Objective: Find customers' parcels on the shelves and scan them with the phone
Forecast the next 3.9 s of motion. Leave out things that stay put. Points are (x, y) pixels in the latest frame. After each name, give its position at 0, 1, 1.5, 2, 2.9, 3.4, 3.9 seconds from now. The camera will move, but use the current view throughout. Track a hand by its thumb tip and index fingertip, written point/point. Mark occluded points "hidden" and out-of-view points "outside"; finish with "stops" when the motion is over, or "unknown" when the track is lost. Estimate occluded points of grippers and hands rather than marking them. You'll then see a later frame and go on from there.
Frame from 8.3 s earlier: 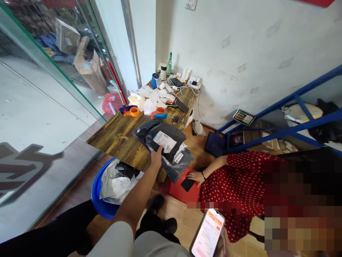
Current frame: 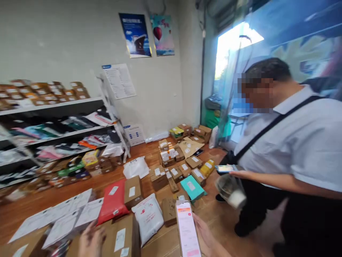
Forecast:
smartphone with lit screen: (188, 230) (206, 178) (206, 163) (212, 150) (210, 138) (211, 141) (212, 144)
right hand: (190, 213)/(181, 218) (212, 171)/(208, 173) (211, 159)/(208, 160) (215, 145)/(212, 147) (227, 135)/(225, 136) unknown

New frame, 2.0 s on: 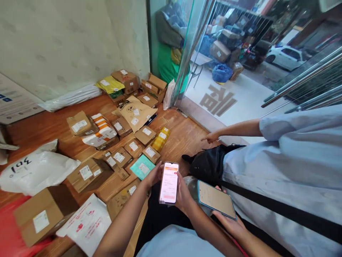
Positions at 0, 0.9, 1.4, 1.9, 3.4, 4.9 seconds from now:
smartphone with lit screen: (169, 183) (164, 133) (166, 129) (166, 126) (162, 139) (168, 142)
right hand: (176, 172)/(169, 172) (197, 132)/(192, 132) unknown

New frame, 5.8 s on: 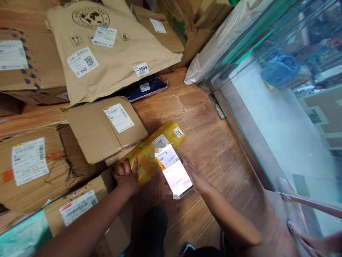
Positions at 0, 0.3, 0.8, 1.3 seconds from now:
smartphone with lit screen: (174, 179) (173, 175) (171, 169) (169, 167)

